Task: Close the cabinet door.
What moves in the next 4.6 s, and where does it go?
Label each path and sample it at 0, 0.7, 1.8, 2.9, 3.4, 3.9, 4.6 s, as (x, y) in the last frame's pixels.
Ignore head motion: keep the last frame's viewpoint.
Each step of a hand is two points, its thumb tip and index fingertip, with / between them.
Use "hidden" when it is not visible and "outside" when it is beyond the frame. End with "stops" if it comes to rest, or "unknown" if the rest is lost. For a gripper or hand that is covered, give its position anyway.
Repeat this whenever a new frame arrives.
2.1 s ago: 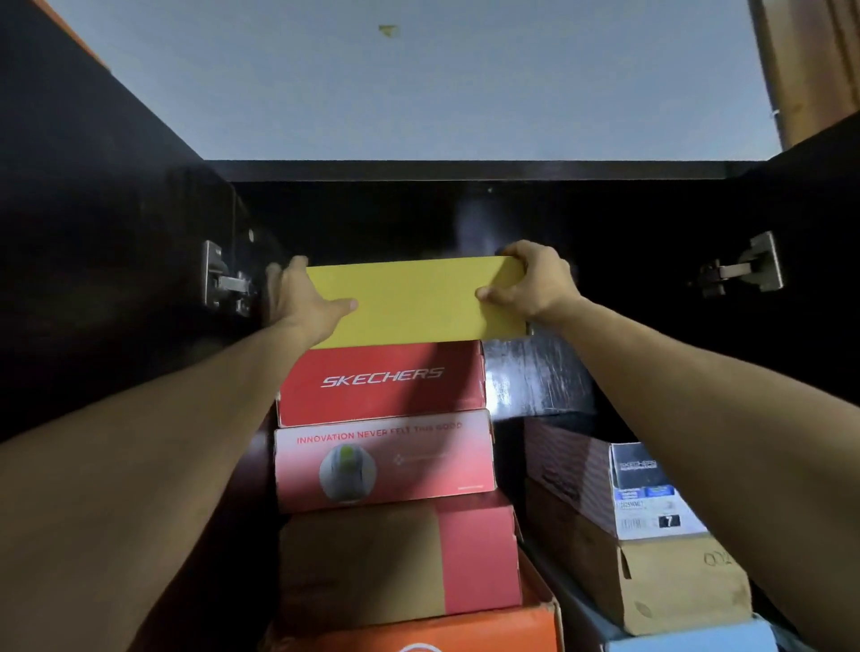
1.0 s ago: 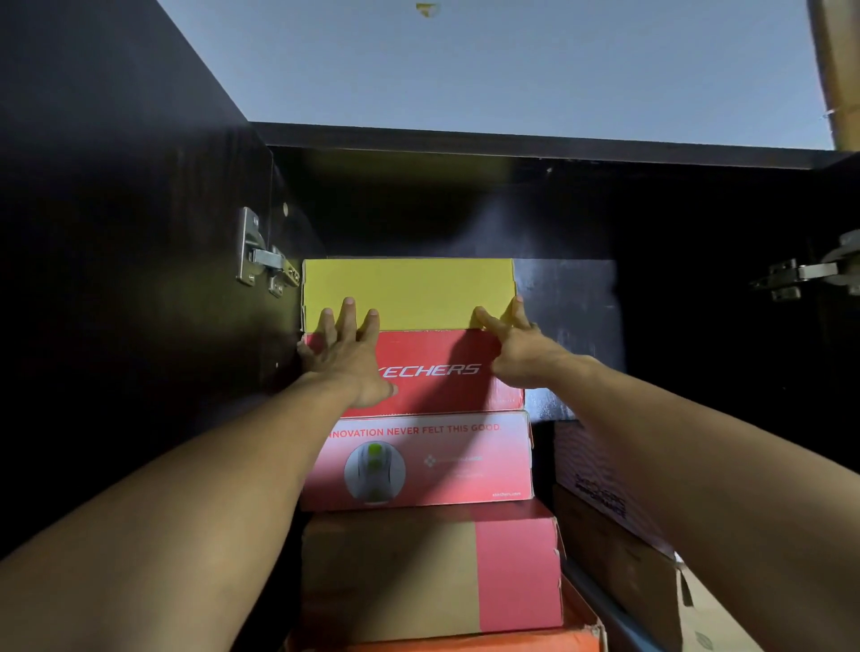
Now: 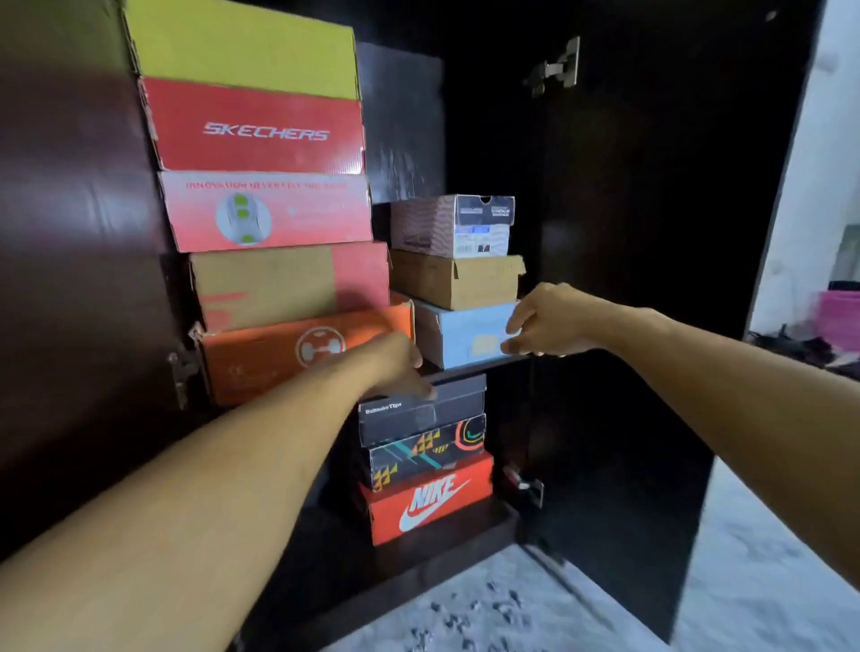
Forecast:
dark wooden cabinet door: (658, 269) (658, 269) (661, 296) (519, 272) (483, 276) (481, 277) (490, 295)
left hand: (436, 395)/(413, 382) (489, 540)/(468, 506) (730, 408)/(680, 355) (471, 407)/(471, 351) (425, 387)/(418, 323) (414, 380)/(414, 320) (301, 378)/(287, 332)
right hand: (500, 349)/(508, 341) (585, 474)/(591, 465) (750, 296)/(750, 292) (487, 299)/(493, 222) (436, 301)/(438, 222) (432, 303)/(430, 229) (159, 201)/(180, 135)

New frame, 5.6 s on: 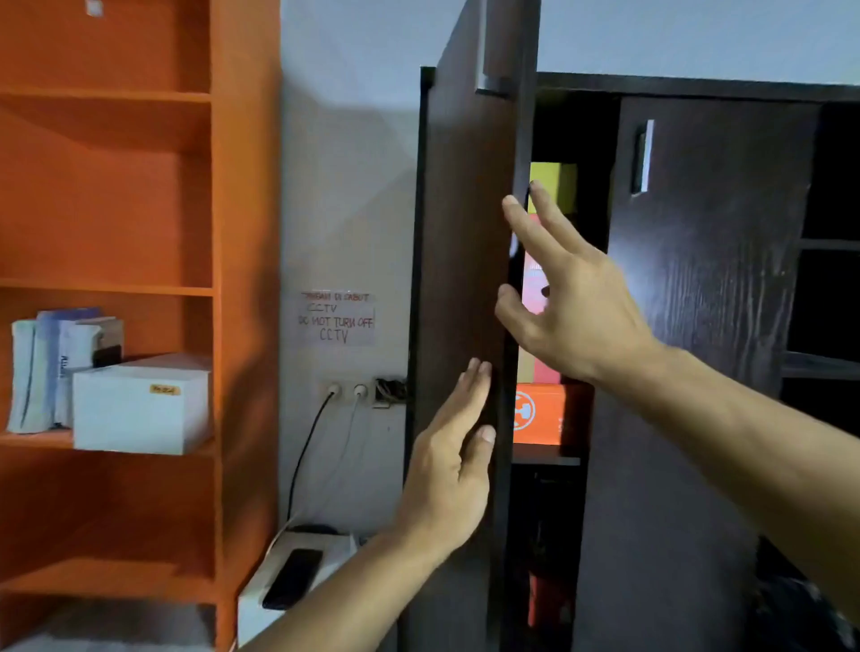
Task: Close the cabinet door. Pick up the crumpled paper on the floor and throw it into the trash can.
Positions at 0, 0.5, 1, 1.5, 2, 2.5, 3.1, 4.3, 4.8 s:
dark wooden cabinet door: (464, 323) (513, 334) (502, 360) (482, 357) (558, 595) stops
trash can with black liner: (800, 618) (800, 618) (800, 618) (800, 618) (800, 618) (800, 618) outside outside outside
left hand: (489, 425)/(488, 362) (591, 459)/(576, 383) (584, 473)/(571, 394) (524, 493)/(538, 424) (553, 533)/(560, 472) outside/(596, 599) outside outside outside
right hand: (500, 290)/(501, 200) (620, 314)/(632, 251) (600, 365)/(615, 304) (597, 431)/(599, 363) (616, 477)/(602, 413) (703, 629)/(699, 579) outside outside outside

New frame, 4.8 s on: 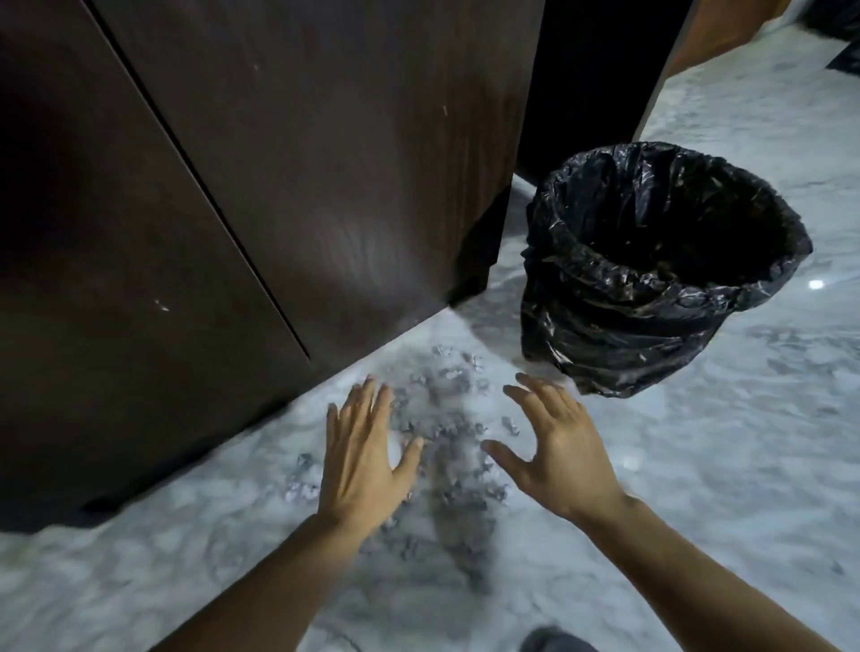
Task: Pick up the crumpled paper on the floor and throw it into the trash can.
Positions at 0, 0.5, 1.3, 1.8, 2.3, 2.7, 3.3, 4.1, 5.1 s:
bunch of crumpled paper bits: (443, 437) (443, 437) (424, 441) (466, 342) (644, 187) (648, 221) (434, 407) stops
left hand: (419, 437)/(386, 391) (372, 502)/(303, 471) (389, 437)/(370, 466) (430, 304)/(403, 347) (637, 73)/(631, 152) (659, 162)/(629, 211) (480, 296)/(459, 271) (361, 479)/(319, 444) (378, 453)/(325, 419)
right hand: (485, 444)/(507, 392) (433, 521)/(477, 418) (442, 425)/(449, 416) (468, 302)/(472, 307) (701, 138)/(690, 176) (729, 178)/(712, 192) (549, 303)/(539, 298) (385, 540)/(416, 443) (409, 476)/(456, 378)

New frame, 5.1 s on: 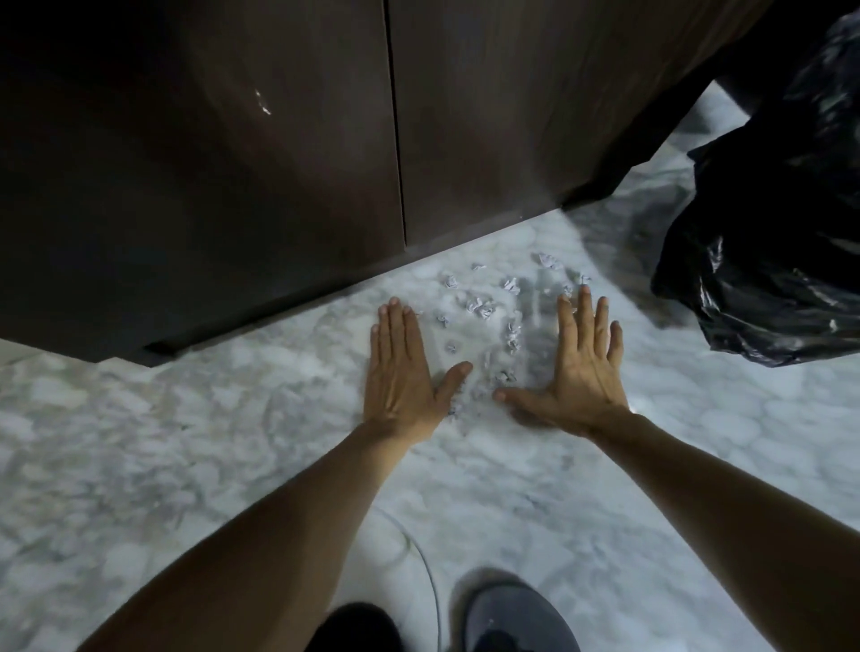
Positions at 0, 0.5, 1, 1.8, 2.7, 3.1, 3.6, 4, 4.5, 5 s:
bunch of crumpled paper bits: (494, 312) (494, 305) (495, 330) outside (574, 277) (481, 330) (481, 330) (481, 330) (466, 330) (472, 341)
left hand: (464, 359)/(403, 308) (481, 307)/(483, 259) (469, 304)/(449, 327) outside (833, 63)/(753, 96) (503, 421)/(420, 352) (477, 410)/(418, 361) (468, 371)/(418, 326) (456, 335)/(424, 303) (450, 356)/(455, 320)
right hand: (494, 391)/(565, 296) (499, 324)/(508, 255) (519, 308)/(534, 314) outside outside (567, 369)/(575, 337) (508, 411)/(545, 333) (491, 358)/(532, 282) (482, 304)/(468, 275) (476, 380)/(488, 331)

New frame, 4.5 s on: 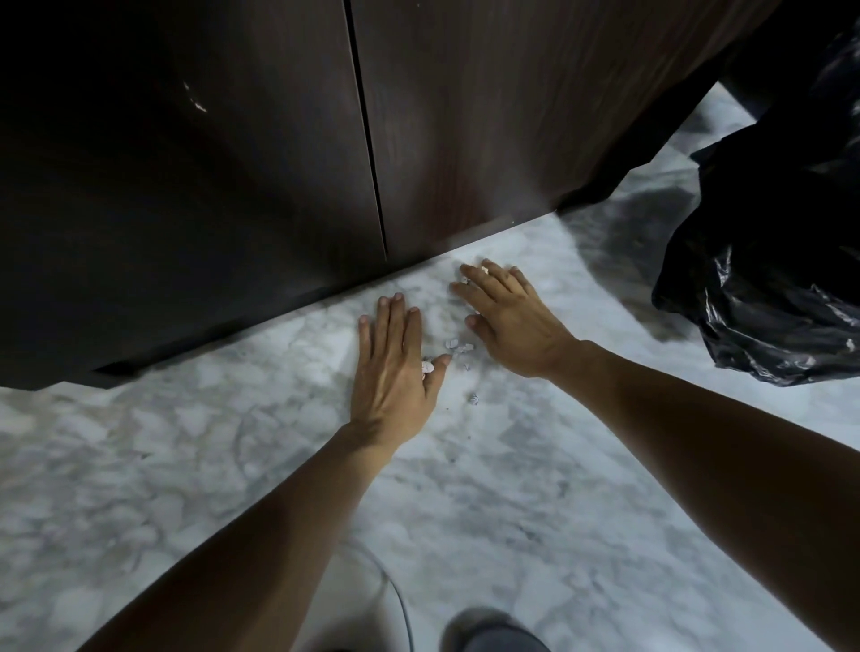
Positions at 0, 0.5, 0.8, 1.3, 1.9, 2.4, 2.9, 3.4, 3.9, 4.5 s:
bunch of crumpled paper bits: (454, 343) (460, 355) (463, 360) (441, 371) (453, 381) (571, 293) outside outside hidden hidden
left hand: (443, 351)/(409, 315) (436, 374)/(442, 334) (431, 369)/(436, 369) (423, 373)/(408, 380) (418, 366)/(394, 399) (497, 250)/(467, 296) outside outside outside outside
right hand: (471, 317)/(455, 285) (465, 401)/(478, 345) (497, 371)/(494, 363) (454, 364)/(457, 352) (472, 347)/(499, 367) (664, 253)/(683, 310) outside outside outside outside

